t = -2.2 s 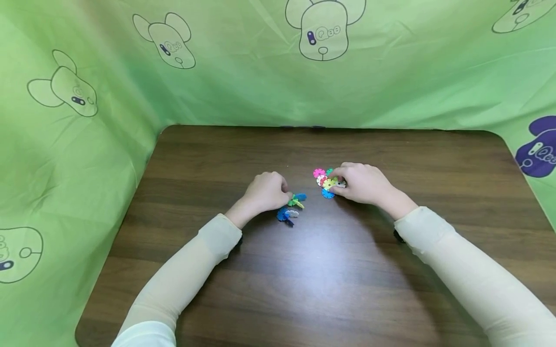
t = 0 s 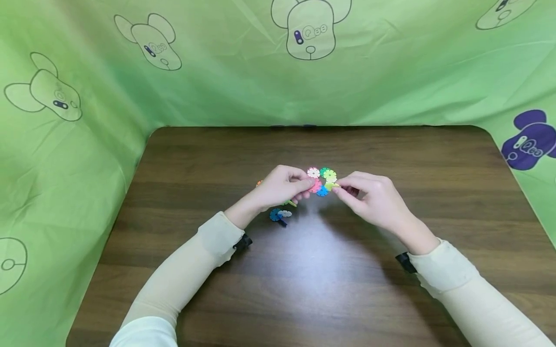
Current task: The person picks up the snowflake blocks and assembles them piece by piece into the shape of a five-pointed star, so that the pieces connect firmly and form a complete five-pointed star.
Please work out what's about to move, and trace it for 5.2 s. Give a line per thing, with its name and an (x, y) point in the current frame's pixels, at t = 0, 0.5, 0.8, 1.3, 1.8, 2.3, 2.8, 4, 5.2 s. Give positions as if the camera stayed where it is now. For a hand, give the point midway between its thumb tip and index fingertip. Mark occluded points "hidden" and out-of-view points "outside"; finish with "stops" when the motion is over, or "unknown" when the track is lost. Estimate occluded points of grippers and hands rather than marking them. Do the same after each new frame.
red snowflake disc: (316, 185) (316, 188) (314, 190) (286, 171) (269, 164) (275, 168) (286, 172) (312, 185) (277, 188)
yellow snowflake disc: (331, 185) (326, 187) (322, 188) (295, 171) (278, 158) (284, 162) (294, 167) (320, 178) (285, 182)
blue snowflake disc: (322, 193) (322, 193) (322, 193) (320, 191) (320, 188) (321, 191) (320, 192) (321, 187) (288, 192)
left hand: (327, 189) (330, 190) (329, 190) (301, 172) (285, 165) (290, 170) (303, 175) (326, 187) (293, 191)
right hand: (348, 191) (343, 193) (337, 191) (336, 187) (335, 191) (337, 191) (337, 192) (337, 191) (348, 184)

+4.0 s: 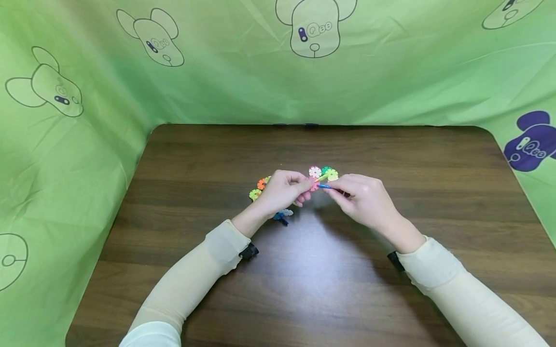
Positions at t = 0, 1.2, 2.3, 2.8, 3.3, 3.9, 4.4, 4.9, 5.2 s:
red snowflake disc: (314, 184) (278, 187) (295, 194) (296, 197) (298, 197) (265, 195) (235, 200) (234, 204) (240, 204)
yellow snowflake disc: (322, 177) (287, 181) (305, 192) (306, 196) (307, 196) (273, 191) (243, 196) (242, 199) (249, 198)
blue snowflake disc: (323, 186) (289, 191) (305, 202) (306, 205) (310, 205) (275, 199) (246, 204) (245, 207) (252, 207)
white snowflake disc: hidden (333, 181) (321, 187) (318, 192) (320, 192) (286, 186) (254, 190) (253, 194) (260, 193)
left hand: (328, 187) (295, 189) (309, 199) (311, 202) (314, 201) (284, 193) (253, 197) (252, 200) (259, 200)
right hand: (340, 190) (350, 183) (337, 188) (334, 191) (334, 191) (317, 181) (303, 188) (303, 196) (307, 190)

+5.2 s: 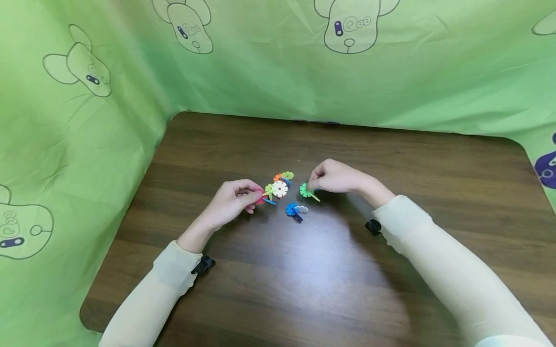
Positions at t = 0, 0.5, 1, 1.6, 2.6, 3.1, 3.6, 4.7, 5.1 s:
red snowflake disc: (259, 198) (288, 197) (291, 195) (287, 189) (288, 192) (291, 193) hidden (262, 206) (270, 206)
yellow snowflake disc: (268, 193) (298, 195) (300, 193) (297, 192) (298, 195) (300, 197) hidden (267, 198) (277, 197)
blue snowflake disc: (270, 201) (297, 205) (299, 202) hidden hidden hidden hidden (267, 207) (276, 206)
white snowflake disc: (280, 189) (310, 193) (314, 193) (310, 193) (311, 197) (312, 201) (311, 209) (277, 195) (287, 191)
green, yellow and blue snowflake unit: (308, 191) (330, 172) (331, 175) (329, 179) (331, 188) (330, 191) (327, 194) (285, 176) (292, 173)
left hand: (278, 195) (307, 196) (312, 192) (323, 196) (324, 201) (327, 203) (331, 199) (293, 180) (302, 176)
right hand: (327, 189) (349, 176) (349, 180) (347, 184) (346, 190) (343, 192) (342, 196) (363, 174) (364, 177)

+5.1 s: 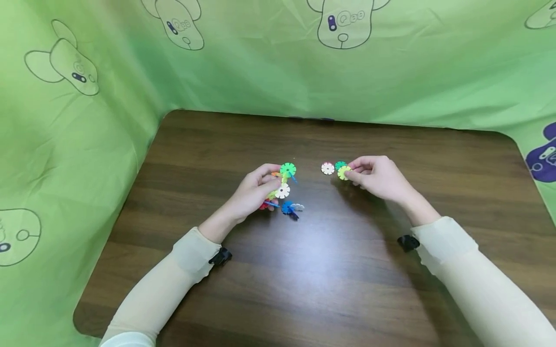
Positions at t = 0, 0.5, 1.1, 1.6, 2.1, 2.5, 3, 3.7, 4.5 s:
red snowflake disc: (265, 205) (288, 209) (296, 219) (301, 222) (275, 218) (243, 220) (245, 222) (275, 221) (291, 221)
yellow snowflake disc: (273, 196) (296, 199) (302, 209) (305, 214) (279, 206) (246, 210) (250, 212) (279, 211) (294, 211)
blue snowflake disc: (272, 204) (298, 207) (309, 217) (313, 219) (286, 211) (254, 214) (257, 216) (287, 216) (302, 215)
white snowflake disc: (282, 190) (306, 193) (309, 200) (311, 201) (283, 195) (250, 198) (254, 200) (284, 199) (298, 199)
green, yellow and blue snowflake unit: (288, 172) (308, 173) (307, 178) (305, 181) (274, 176) (243, 180) (247, 182) (276, 179) (288, 179)
yellow snowflake disc: (344, 173) (329, 188) (326, 189) (323, 189) (294, 181) (261, 185) (264, 187) (295, 186) (309, 185)
blue, navy and white snowflake unit: (291, 208) (291, 208) (291, 208) (291, 208) (291, 208) (291, 208) (291, 211) (320, 173) (332, 174)
left hand: (297, 174) (319, 178) (320, 181) (320, 185) (289, 181) (257, 185) (261, 186) (290, 185) (305, 184)
right hand: (359, 174) (345, 190) (343, 191) (339, 191) (328, 178) (316, 197) (311, 204) (339, 177) (349, 180)

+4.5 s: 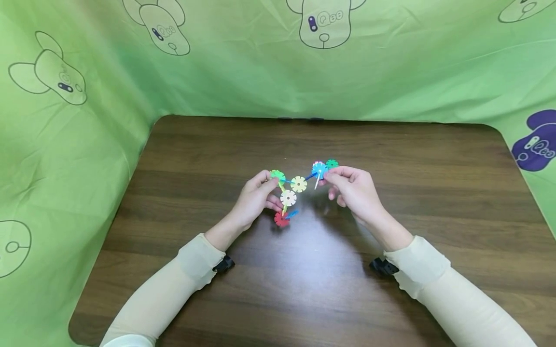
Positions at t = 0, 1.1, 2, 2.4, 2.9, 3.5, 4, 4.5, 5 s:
red snowflake disc: (281, 220) (286, 229) (292, 230) (298, 235) (289, 242) (277, 235) (286, 230) (302, 224) (313, 225)
yellow snowflake disc: (285, 210) (288, 220) (293, 220) (298, 226) (289, 231) (275, 224) (283, 219) (298, 214) (307, 216)
blue snowflake disc: (293, 214) (296, 224) (302, 224) (307, 228) (298, 234) (285, 226) (292, 219) (309, 213) (317, 213)
white snowflake disc: (288, 198) (290, 208) (295, 209) (298, 214) (289, 219) (273, 212) (279, 207) (294, 202) (302, 204)
green, yellow and blue snowflake unit: (278, 178) (278, 188) (281, 190) (288, 203) (282, 210) (264, 205) (269, 200) (283, 197) (288, 200)
yellow snowflake disc: (298, 184) (301, 193) (302, 193) (304, 198) (295, 202) (276, 194) (281, 189) (293, 183) (299, 186)
blue, navy and white snowflake unit: (319, 172) (318, 181) (320, 181) (319, 181) (310, 187) (288, 177) (289, 170) (303, 165) (305, 166)
teal green snowflake disc: (332, 165) (332, 165) (332, 165) (332, 165) (332, 165) (331, 165) (334, 171) (324, 186) (321, 186)
left hand: (294, 183) (314, 195) (316, 195) (319, 189) (316, 190) (295, 181) (299, 174) (311, 169) (316, 171)
right hand: (337, 177) (335, 182) (335, 183) (335, 185) (331, 185) (344, 166) (348, 172) (341, 185) (337, 187)

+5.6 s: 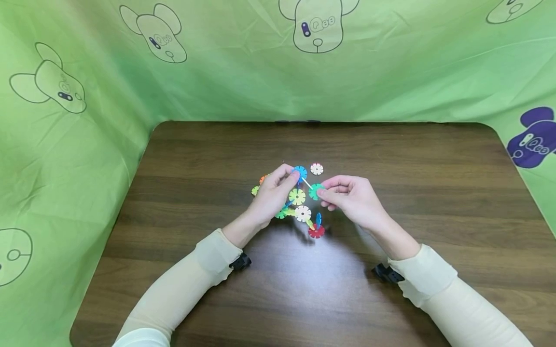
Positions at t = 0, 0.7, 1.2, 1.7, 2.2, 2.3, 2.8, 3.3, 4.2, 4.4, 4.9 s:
red snowflake disc: (316, 230) (287, 229) (247, 229) (246, 230) (252, 229) (254, 229) (280, 222) (299, 217) (304, 217) (308, 217) (309, 220)
yellow snowflake disc: (310, 224) (280, 221) (239, 223) (239, 223) (244, 222) (247, 222) (272, 215) (290, 211) (295, 211) (298, 211) (300, 215)
blue snowflake disc: (319, 220) (288, 218) (246, 217) (246, 219) (252, 218) (254, 218) (279, 209) (298, 205) (303, 205) (306, 205) (306, 208)
white snowflake disc: (302, 213) (272, 212) (230, 215) (230, 215) (236, 215) (238, 213) (263, 206) (281, 202) (286, 203) (288, 203) (290, 207)
green, yellow and blue snowflake unit: (283, 211) (252, 212) (210, 216) (211, 217) (216, 215) (219, 215) (244, 209) (261, 205) (267, 207) (269, 208) (271, 212)
yellow snowflake disc: (297, 197) (264, 196) (222, 200) (223, 201) (229, 199) (231, 199) (255, 196) (273, 191) (279, 193) (280, 194) (281, 198)
blue, navy and white snowflake unit: (300, 175) (266, 175) (221, 179) (222, 180) (229, 179) (230, 178) (253, 171) (270, 167) (274, 168) (275, 168) (275, 172)
teal green snowflake disc: (316, 192) (281, 190) (236, 191) (237, 193) (243, 192) (246, 192) (270, 183) (288, 179) (293, 181) (294, 180) (295, 184)
orange, blue and yellow snowflake unit: (262, 179) (262, 179) (262, 179) (257, 179) (261, 180) (265, 179) (298, 163) (313, 171) (315, 177) (315, 178) (316, 184)
left hand: (315, 177) (280, 177) (236, 180) (237, 181) (246, 179) (252, 179) (279, 179) (296, 175) (302, 175) (303, 175) (304, 180)
right hand: (333, 192) (319, 181) (291, 169) (282, 173) (286, 175) (289, 176) (320, 169) (327, 180) stops

